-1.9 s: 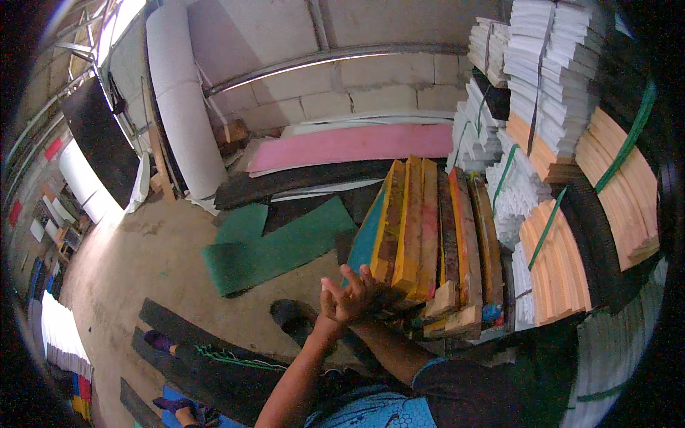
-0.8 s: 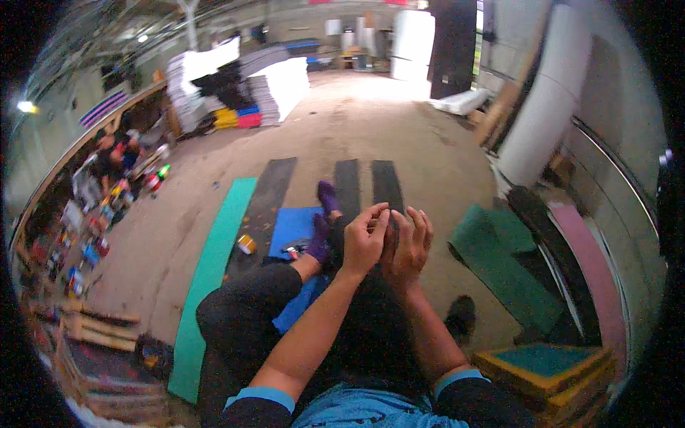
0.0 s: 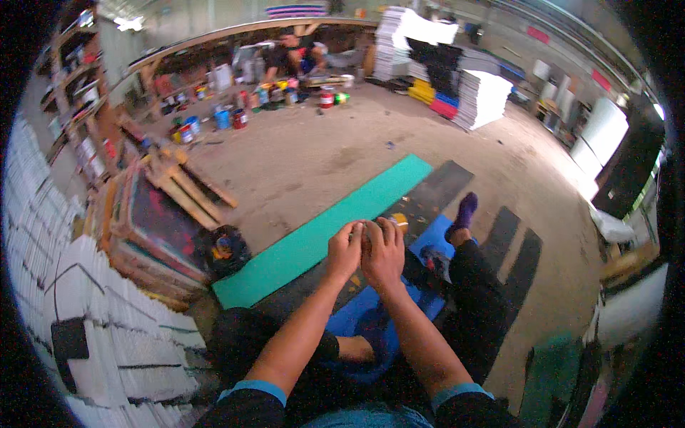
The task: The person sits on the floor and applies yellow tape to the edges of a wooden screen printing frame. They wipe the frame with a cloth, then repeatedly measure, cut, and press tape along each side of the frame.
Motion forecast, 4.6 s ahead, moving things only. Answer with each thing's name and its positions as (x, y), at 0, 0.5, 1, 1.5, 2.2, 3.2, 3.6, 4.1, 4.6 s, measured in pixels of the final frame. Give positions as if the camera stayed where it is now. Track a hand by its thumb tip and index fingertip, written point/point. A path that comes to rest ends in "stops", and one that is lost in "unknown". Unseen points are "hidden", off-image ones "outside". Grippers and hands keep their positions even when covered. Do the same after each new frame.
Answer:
wooden screen frame with red mesh: (193, 174) (193, 174) (193, 174) (185, 180) (227, 156) (222, 163) (224, 163) (235, 164) (239, 163)
wooden screen frame with dark gray mesh: (184, 186) (184, 186) (184, 186) (184, 186) (207, 162) (204, 168) (202, 168) (193, 181) (186, 180)
left hand: (359, 225)/(360, 223) (251, 219)/(245, 212) (195, 189)/(186, 186) (186, 181)/(177, 180) (217, 163)/(202, 145) (197, 159)/(192, 151) (195, 161)/(191, 152) (178, 170)/(172, 163) (173, 180)/(157, 176)
right hand: (365, 237)/(371, 224) (259, 227)/(257, 209) (197, 186)/(196, 163) (185, 171)/(188, 156) (226, 151)/(232, 140) (222, 146)/(225, 139) (222, 141)/(227, 134) (235, 139)/(243, 133) (239, 138)/(248, 132)

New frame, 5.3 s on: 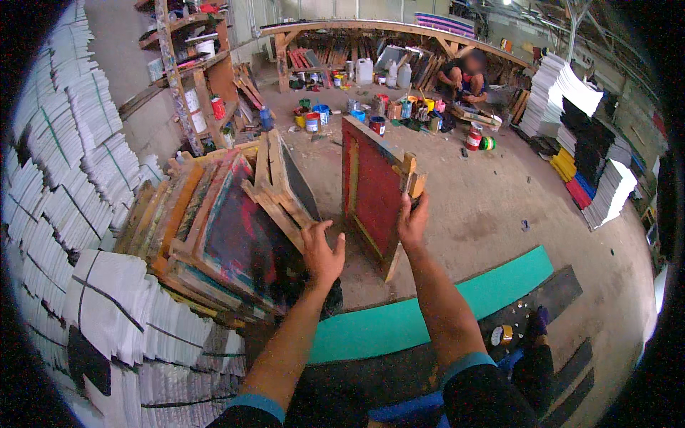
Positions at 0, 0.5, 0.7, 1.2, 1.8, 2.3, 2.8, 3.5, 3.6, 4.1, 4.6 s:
wooden screen frame with red mesh: (375, 193) (433, 229) (450, 275) (429, 329) (413, 342) stops
left hand: (342, 235)/(329, 222) (360, 261)/(345, 248) (370, 275)/(355, 260) (367, 329)/(355, 321) (362, 336)/(357, 330) (356, 338)/(352, 333) stops
right hand: (407, 194)/(417, 185) (518, 220)/(517, 206) (553, 244)/(542, 233) (511, 276)/(501, 277) (474, 295)/(473, 302) (376, 348)/(376, 331) (357, 376)/(357, 372) (353, 371)/(363, 374) (354, 370)/(364, 373) (359, 372)/(359, 373) (360, 373)/(366, 374)

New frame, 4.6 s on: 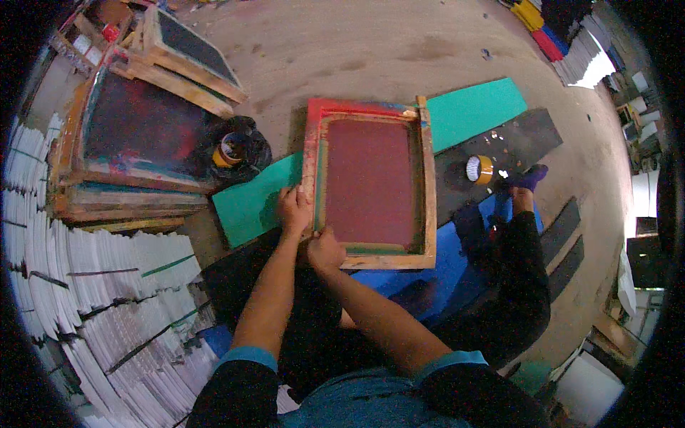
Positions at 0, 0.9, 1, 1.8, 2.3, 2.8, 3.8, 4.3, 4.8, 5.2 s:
wooden screen frame with red mesh: (370, 184) (367, 182) (365, 181) (361, 185) (365, 181) (364, 182) (368, 183) (389, 170) (380, 232) (382, 231)
left hand: (303, 190)/(302, 189) (299, 189)/(298, 189) (298, 188)/(296, 187) (258, 209)/(257, 216) (313, 212)/(296, 199) (308, 211)/(292, 204) (295, 201)/(292, 202) (245, 173)/(272, 161) (253, 193)/(266, 169) (232, 186)/(265, 160)
right hand: (316, 234)/(325, 233) (315, 219)/(320, 223) (328, 213)/(328, 219) (264, 228)/(264, 214) (384, 199)/(401, 180) (414, 195)/(427, 187) (430, 184)/(430, 186) (465, 183)/(469, 164) (459, 217)/(462, 200) (458, 217)/(459, 201)

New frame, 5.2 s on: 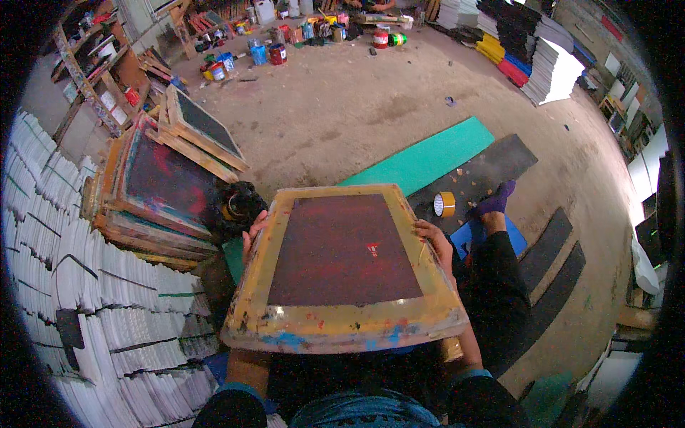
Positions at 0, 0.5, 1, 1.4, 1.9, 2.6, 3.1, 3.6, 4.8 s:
wooden screen frame with red mesh: (342, 253) (354, 195) (364, 228) (356, 236) (365, 241) (358, 246) stops
dark gray cloth: (443, 252) (443, 252) (443, 252) (443, 252) (443, 252) (443, 252) (445, 247) (377, 228) (367, 234)
left hand: (238, 230)/(263, 212) (253, 212)/(269, 200) (295, 215)/(309, 223) (292, 223)/(307, 221) (311, 226)/(311, 230) (308, 252)/(300, 240) (312, 253)/(302, 241) (310, 258)/(299, 245) (312, 256)/(303, 246)
right hand: (419, 243)/(417, 229) (435, 221)/(442, 204) (422, 221)/(422, 219) (408, 224)/(411, 227) (413, 230)/(417, 237) (411, 253)/(416, 260) (438, 264)/(443, 252) (379, 231)/(380, 221) (436, 215)/(456, 209)

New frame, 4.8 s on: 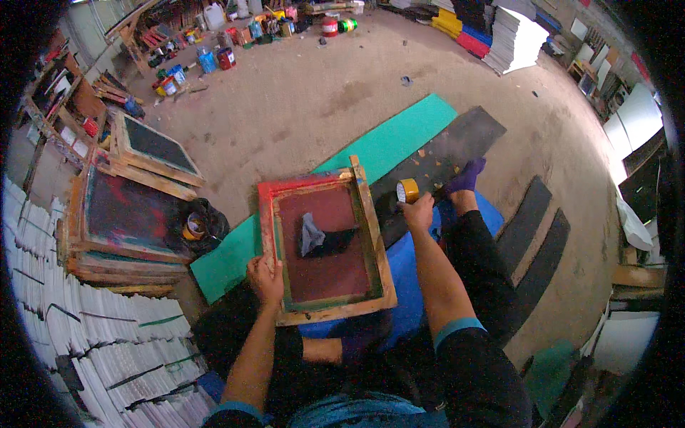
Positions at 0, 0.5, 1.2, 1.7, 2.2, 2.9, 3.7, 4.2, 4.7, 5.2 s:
roll of yellow tape: (408, 192) (368, 199) (307, 265) (287, 269) (365, 274) (331, 269) (326, 264) (319, 277) (321, 281) (318, 273)
left hand: (278, 264)/(268, 255) (301, 230)/(298, 220) (312, 266)/(295, 223) (299, 268)/(288, 235) (371, 276)/(359, 234) (344, 274)/(326, 239) (319, 261)/(329, 244) (309, 266)/(327, 257) (315, 271)/(328, 269) (325, 272)/(319, 248)
right hand: (402, 203)/(423, 194) (368, 219)/(384, 204) (343, 264)/(349, 251) (312, 265)/(312, 251) (389, 270)/(393, 261) (360, 260)/(361, 253) (358, 253)/(355, 239) (338, 265)/(332, 256) (344, 268)/(337, 263) (347, 267)/(348, 260)

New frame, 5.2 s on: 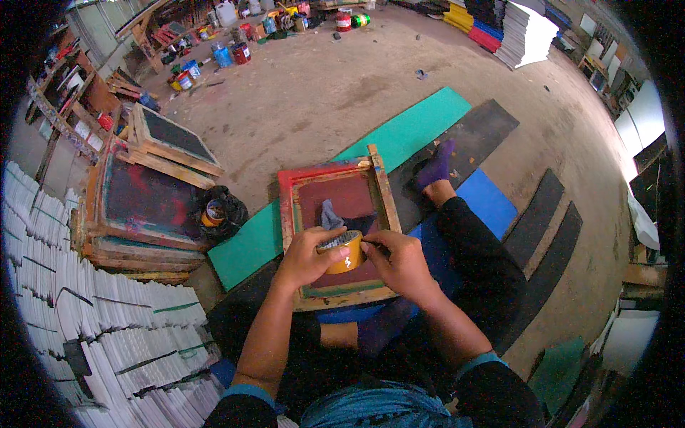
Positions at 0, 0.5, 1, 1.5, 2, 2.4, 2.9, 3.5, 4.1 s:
roll of yellow tape: (340, 251) (340, 256) (341, 252) (339, 247) (340, 252) (331, 274) (342, 253) (346, 240) (351, 234)
left hand: (347, 252)/(340, 231) (349, 261)/(336, 232) (347, 258)/(335, 229) (353, 259)/(334, 224) (348, 268)/(338, 225) (312, 276)/(339, 248) (313, 237)/(336, 229) (363, 257)/(358, 232) (363, 250)/(359, 234)
right hand: (368, 247)/(369, 240) (365, 254)/(370, 250) (379, 244)/(383, 238) (364, 242)/(366, 243) (377, 234)/(375, 240) (390, 237)/(385, 243) (379, 225)/(379, 232) stops

